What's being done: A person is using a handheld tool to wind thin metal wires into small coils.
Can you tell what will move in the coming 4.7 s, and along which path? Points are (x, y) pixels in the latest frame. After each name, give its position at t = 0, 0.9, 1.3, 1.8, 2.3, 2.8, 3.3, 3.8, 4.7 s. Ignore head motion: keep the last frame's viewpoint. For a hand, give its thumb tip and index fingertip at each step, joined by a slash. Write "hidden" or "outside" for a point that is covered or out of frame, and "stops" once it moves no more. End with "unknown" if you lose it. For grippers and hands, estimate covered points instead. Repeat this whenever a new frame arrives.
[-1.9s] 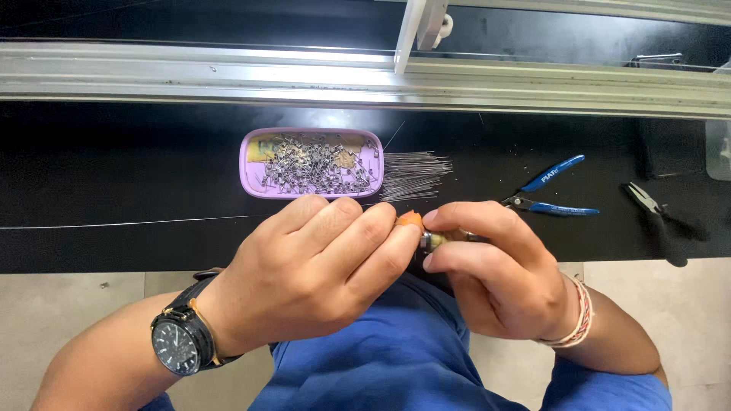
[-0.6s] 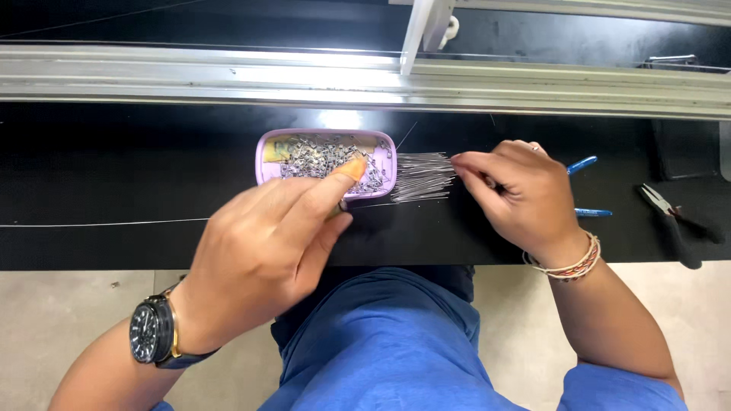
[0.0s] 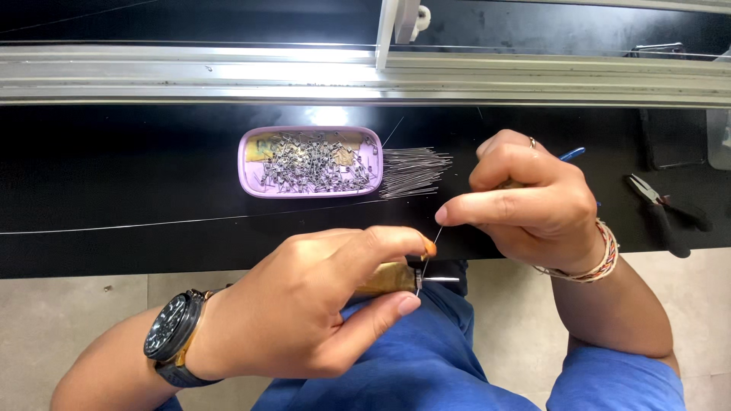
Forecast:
wooden-handled tool with metal pin: (391, 277) (399, 271) (398, 267) hidden hidden hidden (297, 194) (329, 222) (396, 281)
wooden winding tool with metal collar: hidden (433, 264) (449, 265) (439, 238) (450, 237) (450, 235) (462, 173) hidden hidden
thin metal wire: (431, 255) (418, 237) (421, 255) hidden hidden hidden hidden hidden hidden
left hand: (411, 304)/(425, 250) (412, 290)/(413, 248) (412, 282)/(411, 229) (396, 247)/(401, 234) (400, 242)/(409, 215) (414, 233)/(406, 232) (305, 193)/(329, 187) (313, 207)/(332, 168) (419, 310)/(434, 249)
right hand: (466, 201)/(442, 216) (443, 292)/(449, 253) (469, 294)/(442, 250) (461, 258)/(435, 258) (464, 252)/(442, 225) (473, 246)/(437, 221) (451, 182)/(451, 160) (440, 162)/(437, 160) (473, 217)/(440, 230)

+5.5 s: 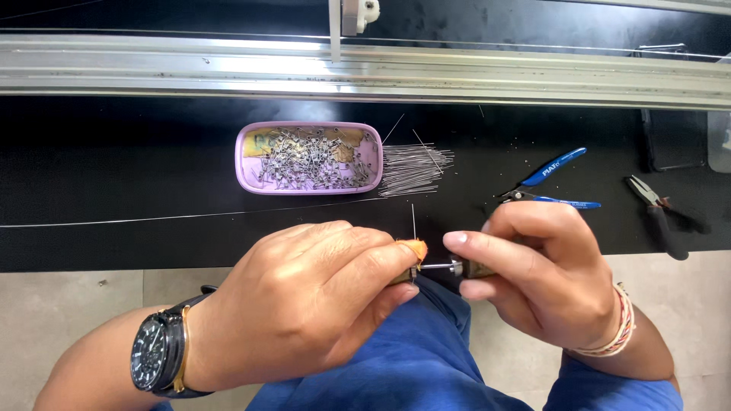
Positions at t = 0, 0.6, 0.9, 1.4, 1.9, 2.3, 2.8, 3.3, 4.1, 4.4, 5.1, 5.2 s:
wooden-handled tool with metal pin: (404, 274) (404, 272) hidden hidden hidden (407, 223) (262, 193) (318, 221) (392, 275) (407, 283) (397, 278) (404, 283)
wooden winding tool with metal collar: (473, 268) (453, 271) (440, 248) (442, 244) (445, 235) (451, 222) hidden hidden (497, 193) (481, 230) (452, 275) (446, 283)
thin metal wire: (415, 236) (430, 245) (412, 224) hidden hidden hidden hidden hidden hidden hidden hidden hidden
thin metal wire: hidden hidden hidden hidden hidden hidden hidden hidden (421, 258) (420, 244) (424, 249) (427, 316)
left hand: (408, 286)/(414, 251) (418, 291)/(416, 246) (411, 255)/(417, 238) (406, 236)/(409, 225) (402, 234)/(404, 220) (391, 230)/(386, 215) (244, 193)/(309, 161) (336, 228)/(337, 168) (409, 301)/(426, 244) (414, 300)/(422, 259) stops
right hand: (469, 289)/(456, 235) (473, 302)/(450, 254) (434, 278)/(452, 239) (441, 264)/(437, 226) (454, 244)/(439, 254) (457, 225)/(440, 195) (428, 176)/(430, 156) (452, 158)/(449, 148) (460, 206)/(426, 217) (463, 234)/(483, 218) (445, 277)/(452, 297) (459, 320)/(456, 270)

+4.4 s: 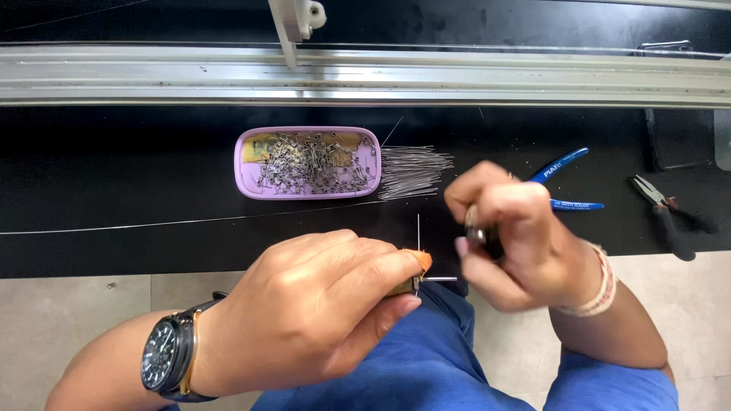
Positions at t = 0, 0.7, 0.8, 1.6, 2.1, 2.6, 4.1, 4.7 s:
wooden-handled tool with metal pin: (405, 285) (395, 281) (402, 286) hidden hidden (409, 223) (402, 283) (414, 277)
wooden winding tool with metal collar: (481, 232) (451, 277) (445, 286) (448, 240) (445, 240) (453, 222) hidden (478, 271)
thin metal wire: (418, 247) (422, 252) (425, 318) hidden hidden hidden hidden hidden
thin metal wire: hidden hidden hidden hidden hidden hidden (429, 265) (420, 239)
left hand: (413, 302)/(420, 262) (411, 300)/(415, 259) (413, 304)/(419, 261) (406, 245)/(412, 230) (405, 237)/(410, 222) (392, 230)/(384, 221) (416, 304)/(430, 257) (412, 289)/(415, 258)
right hand: (463, 236)/(482, 220) (445, 280)/(452, 300) (458, 322)/(456, 272) (475, 267)/(424, 220) (443, 269)/(441, 217) (456, 227)/(440, 198) (455, 211)/(437, 229) (472, 283)/(469, 247)

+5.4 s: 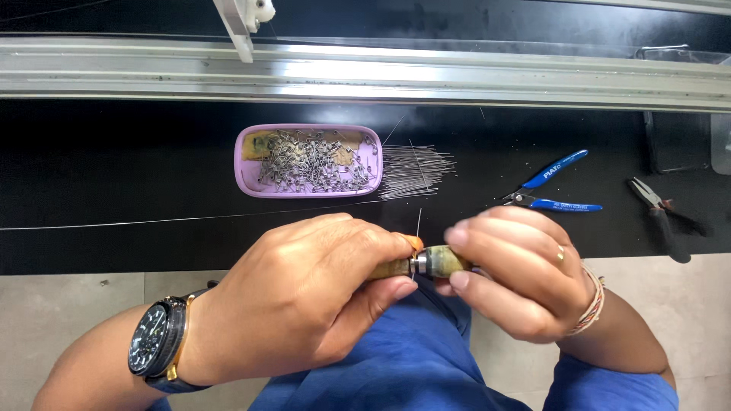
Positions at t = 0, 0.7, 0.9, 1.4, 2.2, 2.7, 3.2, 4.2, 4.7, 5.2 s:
wooden-handled tool with metal pin: (392, 269) hidden hidden hidden (342, 216) (277, 192) (350, 250) (405, 280) (394, 285) (388, 253)
wooden winding tool with metal collar: (445, 261) (448, 258) (438, 242) (448, 241) (474, 197) hidden hidden (478, 272) (449, 280) (436, 255)
thin metal wire: (417, 237) (412, 229) (414, 269) hidden hidden hidden hidden hidden hidden hidden
thin metal wire: hidden hidden hidden hidden hidden hidden (449, 202) (419, 239) (420, 249) (411, 221)
left hand: (409, 287)/(409, 247) (410, 257)/(412, 244) (402, 244)/(399, 242) (406, 245)/(411, 226) (351, 220)/(365, 213) (286, 186)/(325, 151) (376, 271)/(384, 210) (410, 295)/(418, 255) (408, 304)/(413, 263) (402, 264)/(409, 252)
right hand: (440, 275)/(465, 276) (434, 286)/(440, 223) (461, 266)/(437, 257) (471, 258)/(439, 221) (483, 203)/(477, 187) (444, 168)/(441, 169) (470, 176)/(471, 177) (474, 285)/(473, 249) (451, 288)/(454, 302) (424, 277)/(450, 256)

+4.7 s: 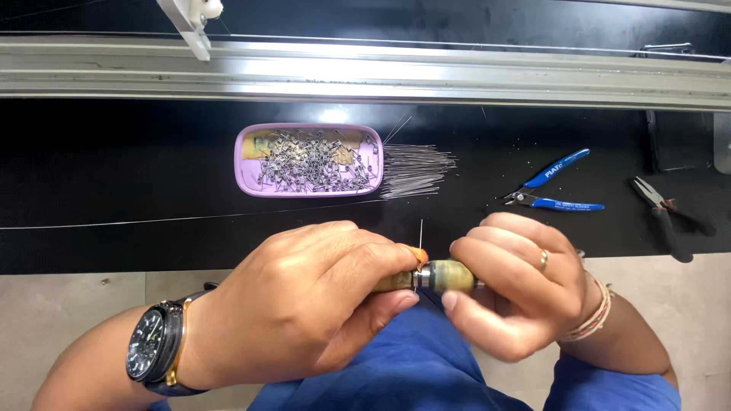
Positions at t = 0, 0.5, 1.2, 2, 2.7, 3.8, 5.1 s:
wooden-handled tool with metal pin: (395, 281) (389, 249) (386, 232) (382, 215) (305, 215) (406, 278) hidden
wooden winding tool with metal collar: (450, 276) (437, 251) (446, 245) (462, 197) (483, 179) (476, 271) (448, 259)
thin metal wire: (420, 245) (412, 218) hidden hidden hidden hidden hidden
left hand: (409, 300)/(414, 259) (403, 261)/(410, 248) (399, 241)/(399, 226) (359, 226)/(366, 212) (322, 220)/(324, 167) (410, 295)/(416, 255) (409, 246)/(392, 256)
right hand: (452, 284)/(455, 297) (425, 273)/(451, 252) (458, 261)/(434, 233) (469, 211)/(474, 196) (450, 158)/(444, 161) (470, 280)/(471, 246) (461, 275)/(436, 239)

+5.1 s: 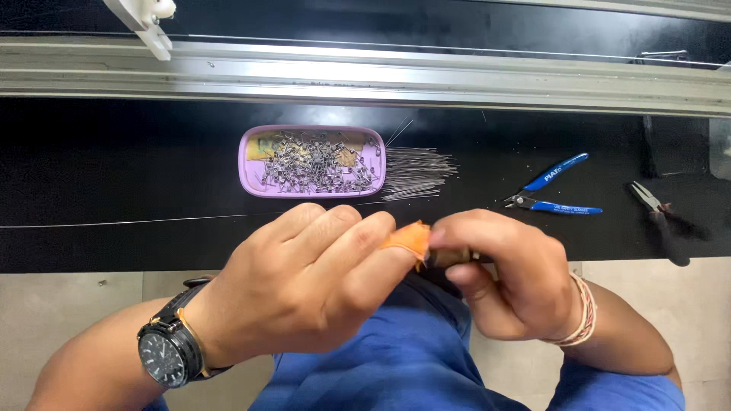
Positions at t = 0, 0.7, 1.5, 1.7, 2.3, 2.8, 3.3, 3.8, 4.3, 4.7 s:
wooden-handled tool with metal pin: hidden hidden (289, 187) (273, 187) (359, 253) (400, 285) (407, 273) (391, 279) hidden hidden
wooden winding tool with metal collar: (451, 256) (432, 235) (462, 176) (463, 178) hidden hidden (475, 266) (450, 275) (439, 267) (444, 251)
thin metal wire: hidden hidden hidden hidden (439, 217) (432, 258) (415, 232) (423, 249) (405, 221) hidden
left hand: (414, 242)/(398, 251) (405, 233)/(405, 226) (283, 183)/(328, 169) (257, 185)/(324, 154) (385, 275)/(395, 217) (417, 310)/(434, 260) (407, 287)/(415, 250) (408, 300)/(413, 258) (393, 260)/(404, 240) (404, 247)/(409, 236)
right hand: (464, 271)/(440, 236) (441, 262)/(439, 237) (442, 180)/(438, 156) (441, 173)/(438, 167) (467, 185)/(465, 184) (455, 208)/(440, 222) (473, 276)/(473, 247) (440, 286)/(448, 294) (442, 290)/(433, 278) (477, 255)/(425, 244)

